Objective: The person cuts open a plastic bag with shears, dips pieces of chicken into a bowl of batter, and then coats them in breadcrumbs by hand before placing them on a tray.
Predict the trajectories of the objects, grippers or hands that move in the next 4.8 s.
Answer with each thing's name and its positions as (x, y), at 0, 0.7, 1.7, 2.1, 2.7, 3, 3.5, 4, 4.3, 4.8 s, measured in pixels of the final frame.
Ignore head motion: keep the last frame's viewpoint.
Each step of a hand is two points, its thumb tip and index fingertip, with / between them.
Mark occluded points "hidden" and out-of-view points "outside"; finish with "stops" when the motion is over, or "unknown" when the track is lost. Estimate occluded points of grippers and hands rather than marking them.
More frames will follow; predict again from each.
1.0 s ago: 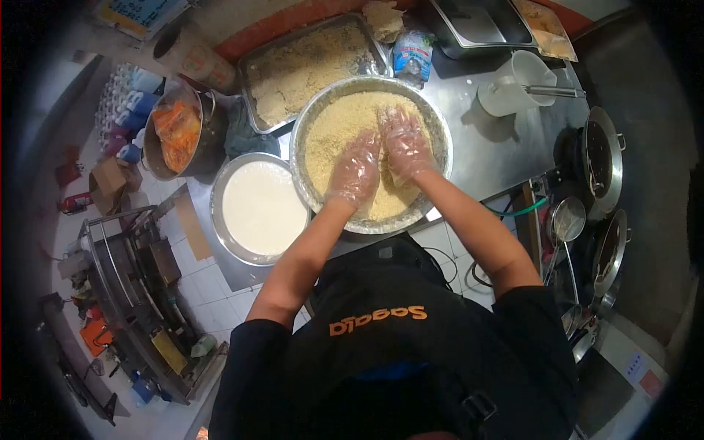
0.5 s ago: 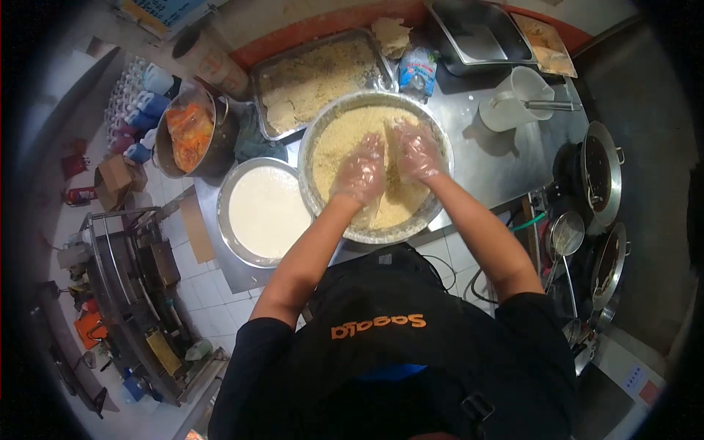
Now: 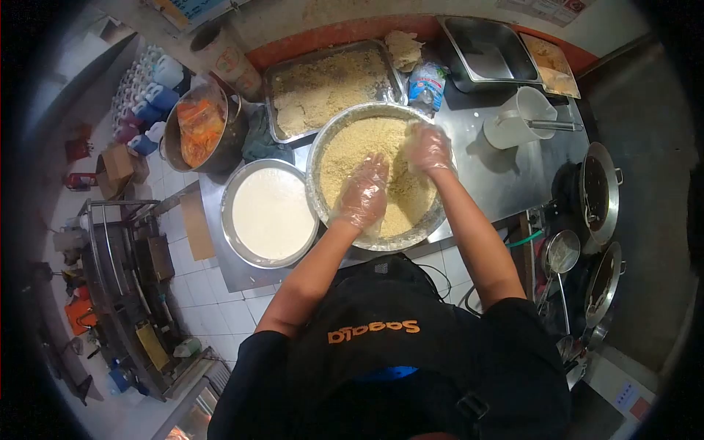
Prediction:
breaded chicken piece: (411, 151) (401, 155) (335, 73) (336, 97) stops
left hand: (376, 188)/(385, 162) (344, 215)/(358, 176) (264, 289)/(250, 250) (254, 287)/(238, 245) (370, 165)/(359, 129) (393, 173)/(386, 143) (412, 200)/(418, 181) (406, 177)/(401, 172) (369, 149)/(386, 156) (348, 178)/(384, 166)
right hand: (407, 137)/(411, 136) (395, 151)/(401, 138) (332, 55)/(333, 52) (347, 102)/(348, 101) (379, 99)/(348, 110) (420, 162)/(395, 160) (409, 175)/(393, 174) (412, 171)/(389, 170) (411, 192)/(394, 180) (376, 184)/(378, 164)

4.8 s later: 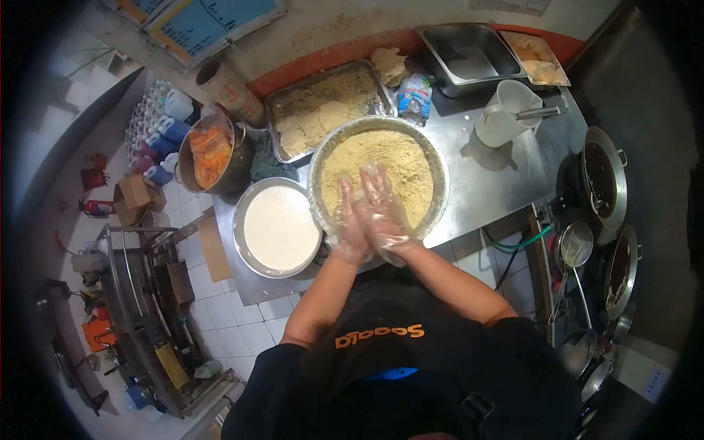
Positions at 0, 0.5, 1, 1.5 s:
left hand: (339, 184)/(374, 172) (398, 214)/(405, 173) (400, 216)/(391, 183) (362, 173)/(358, 173)
right hand: (365, 188)/(367, 170) (390, 193)/(381, 193) (383, 183)/(388, 172) (394, 217)/(390, 194)

